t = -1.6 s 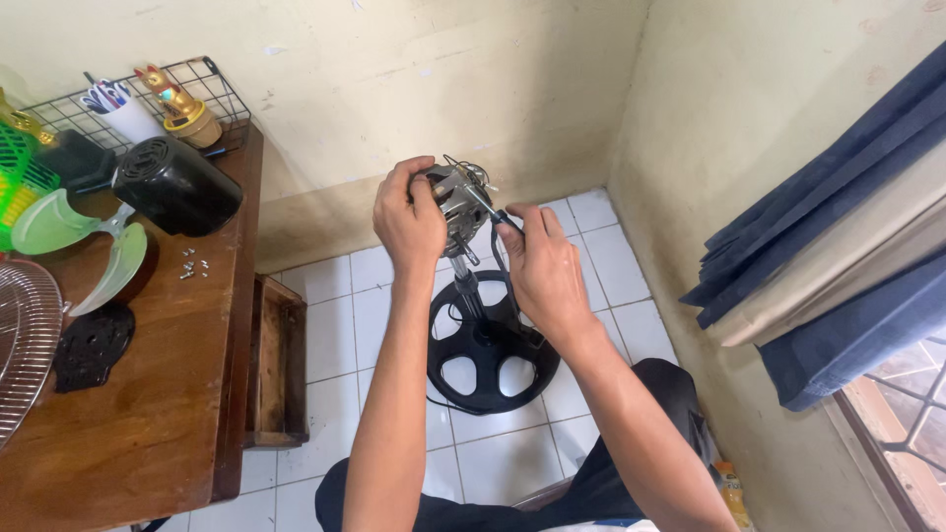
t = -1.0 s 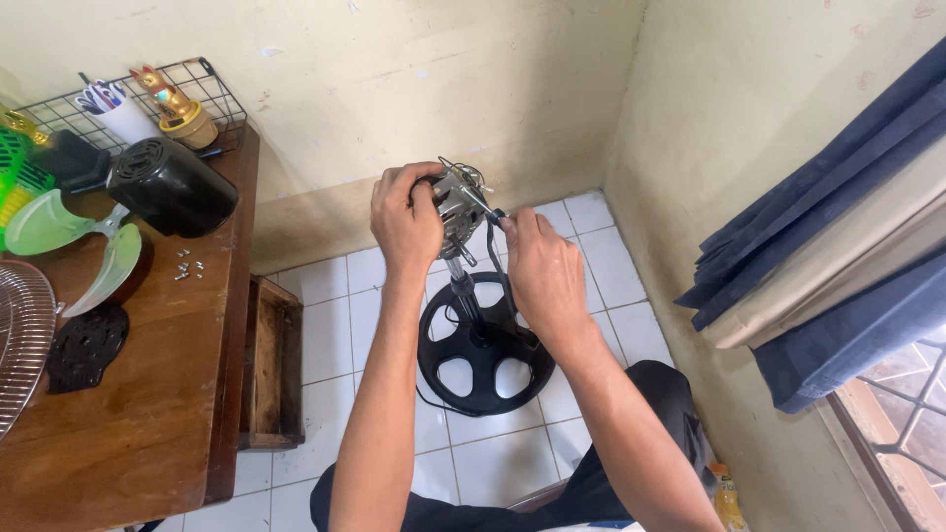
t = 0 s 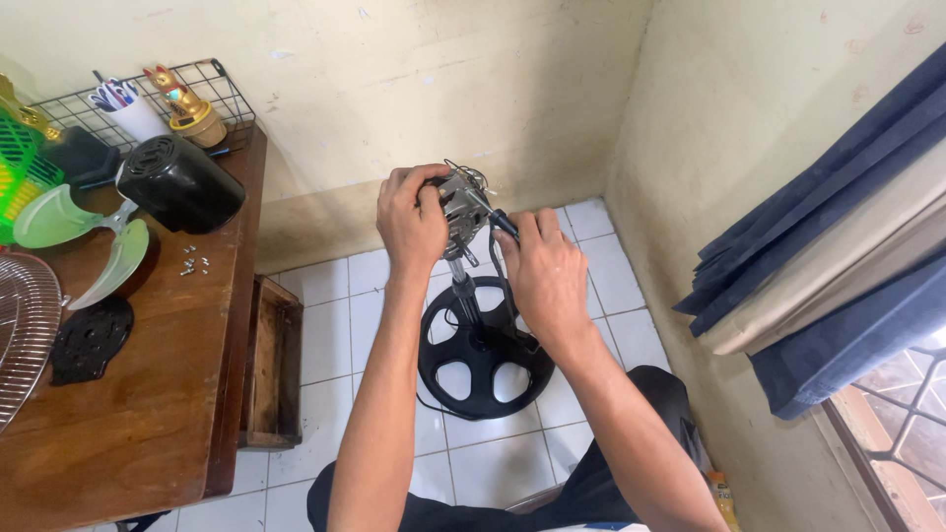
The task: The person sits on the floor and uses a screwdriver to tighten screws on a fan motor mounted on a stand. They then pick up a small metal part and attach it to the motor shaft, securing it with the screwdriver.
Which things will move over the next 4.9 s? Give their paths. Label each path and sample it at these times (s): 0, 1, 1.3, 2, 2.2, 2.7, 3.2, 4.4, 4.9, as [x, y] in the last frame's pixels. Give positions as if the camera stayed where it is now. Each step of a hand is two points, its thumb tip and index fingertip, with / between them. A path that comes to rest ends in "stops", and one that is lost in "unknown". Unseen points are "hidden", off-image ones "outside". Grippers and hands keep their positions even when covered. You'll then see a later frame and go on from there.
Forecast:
right hand: [498, 235]/[512, 225] [492, 231]/[514, 205] [496, 226]/[513, 220] [496, 217]/[515, 219] [488, 235]/[509, 202] [491, 212]/[511, 216] [494, 224]/[513, 222] [496, 222]/[515, 226] [501, 237]/[511, 222]

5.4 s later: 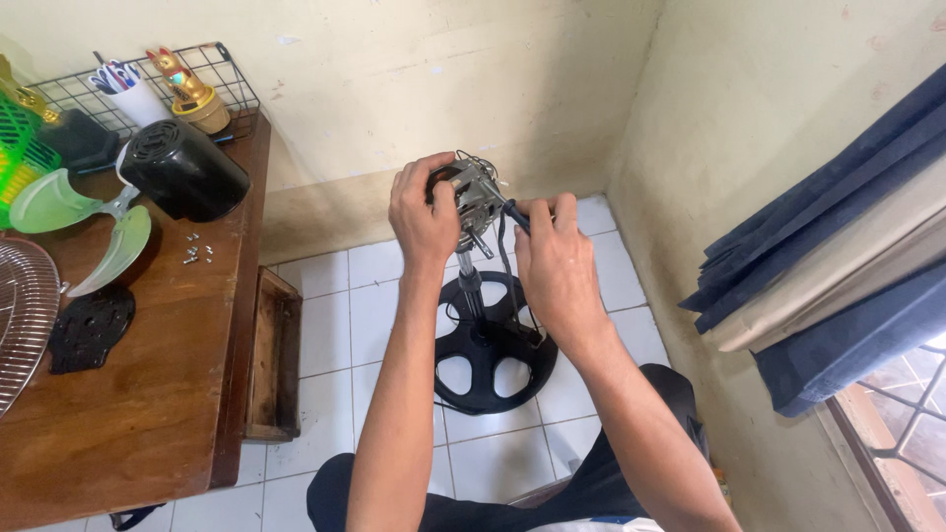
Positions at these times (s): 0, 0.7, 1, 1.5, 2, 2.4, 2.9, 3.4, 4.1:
right hand: [519, 234]/[523, 209] [515, 235]/[523, 212] [513, 229]/[524, 215] [513, 229]/[526, 226] [511, 243]/[527, 229] [520, 243]/[534, 204] [513, 230]/[530, 196] [518, 214]/[531, 209] [515, 221]/[530, 187]

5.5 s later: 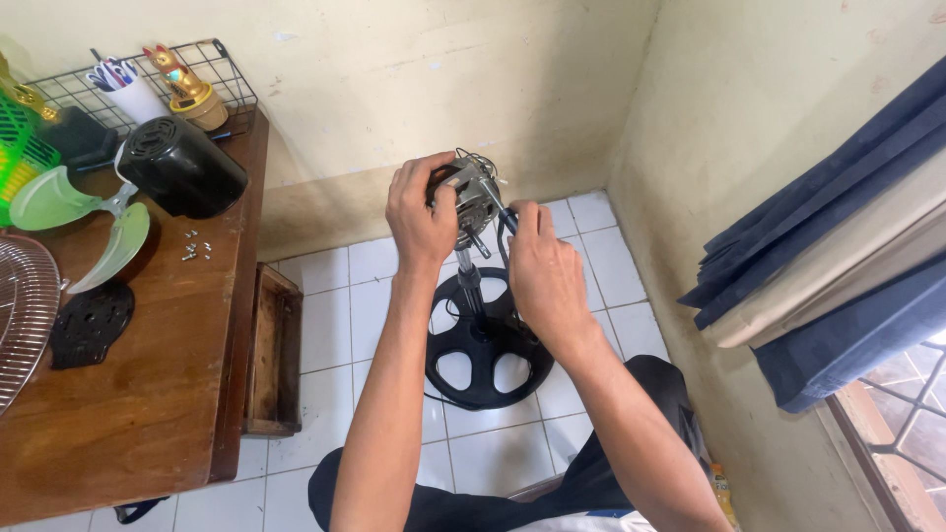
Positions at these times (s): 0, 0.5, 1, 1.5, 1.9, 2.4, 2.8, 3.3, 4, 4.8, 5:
right hand: [511, 240]/[519, 211] [505, 229]/[521, 205] [500, 225]/[522, 199] [507, 213]/[521, 210] [506, 227]/[517, 207] [509, 230]/[517, 201] [507, 221]/[519, 212] [504, 227]/[517, 211] [506, 228]/[520, 215] [506, 221]/[522, 217] [507, 234]/[524, 201]

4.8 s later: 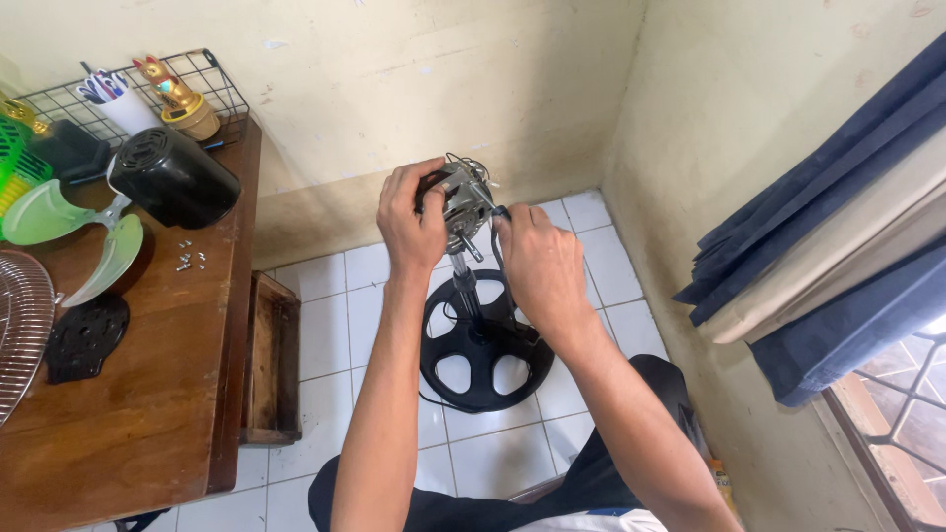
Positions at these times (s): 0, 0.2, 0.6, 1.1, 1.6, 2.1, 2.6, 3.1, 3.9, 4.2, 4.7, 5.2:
right hand: [496, 223]/[512, 219] [497, 236]/[513, 203] [497, 227]/[512, 221] [495, 234]/[511, 219] [506, 241]/[514, 220] [497, 243]/[518, 208] [502, 221]/[515, 224] [496, 222]/[513, 222] [495, 241]/[509, 205] stops

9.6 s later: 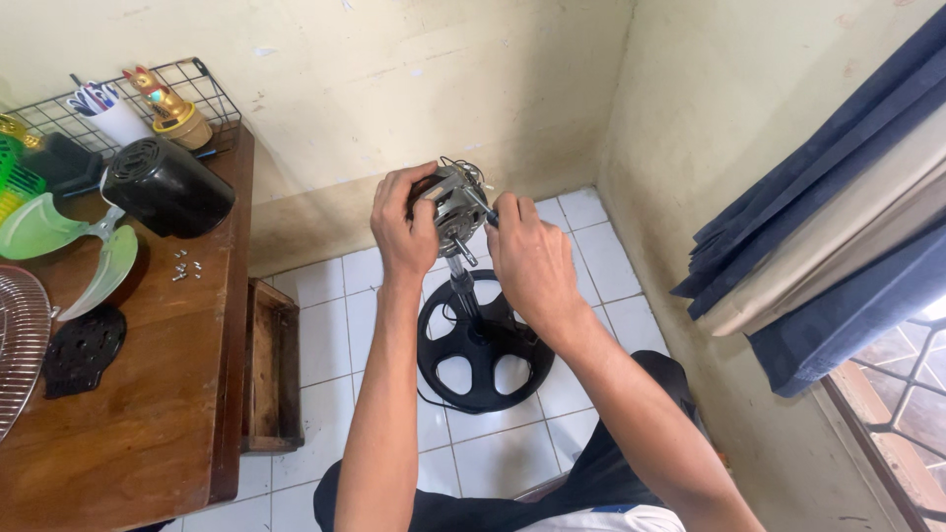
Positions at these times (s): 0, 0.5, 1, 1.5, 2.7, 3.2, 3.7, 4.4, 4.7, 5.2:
left hand: [418, 200]/[432, 169] [417, 200]/[431, 168] [419, 201]/[432, 170] [421, 200]/[432, 170] [419, 202]/[433, 171] [420, 201]/[433, 170] [421, 204]/[433, 171] [422, 202]/[435, 172] [419, 203]/[434, 173] [440, 198]/[435, 173]

